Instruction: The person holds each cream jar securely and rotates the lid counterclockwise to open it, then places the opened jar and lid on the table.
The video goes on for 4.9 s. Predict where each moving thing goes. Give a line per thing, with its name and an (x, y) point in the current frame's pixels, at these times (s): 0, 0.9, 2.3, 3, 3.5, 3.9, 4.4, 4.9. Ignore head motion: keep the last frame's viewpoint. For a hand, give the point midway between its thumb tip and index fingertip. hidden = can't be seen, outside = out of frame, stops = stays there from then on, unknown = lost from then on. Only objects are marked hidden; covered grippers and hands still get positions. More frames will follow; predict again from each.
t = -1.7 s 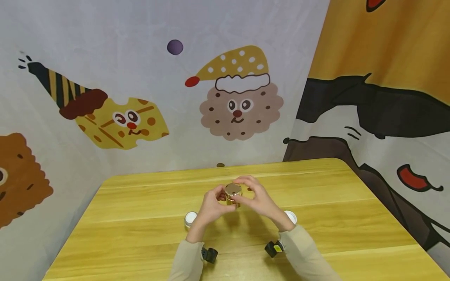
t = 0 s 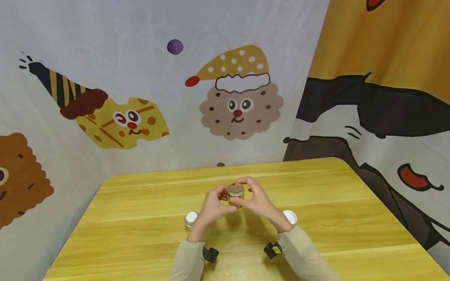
small gold cream jar: (234, 201) (234, 199) (225, 198) stops
gold jar lid with white lining: (236, 190) (235, 188) (258, 191) (265, 194) (267, 195) (268, 195) (270, 196) (269, 202)
left hand: (237, 201) (237, 201) (228, 201) stops
right hand: (234, 192) (234, 190) (260, 192) (265, 195) (268, 196) (268, 196) (269, 197) (266, 205)

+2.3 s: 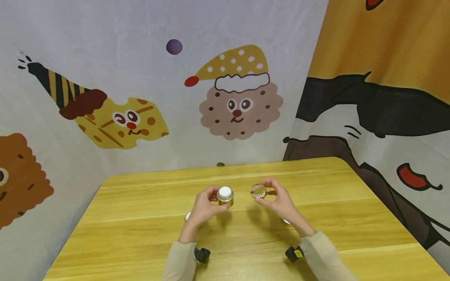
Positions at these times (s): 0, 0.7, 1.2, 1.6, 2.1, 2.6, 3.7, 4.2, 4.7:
gold jar lid with white lining: (258, 191) (264, 194) (267, 195) (268, 195) (270, 196) (268, 202) (271, 211) stops
right hand: (259, 192) (264, 195) (267, 196) (267, 196) (269, 197) (266, 204) (269, 214) stops

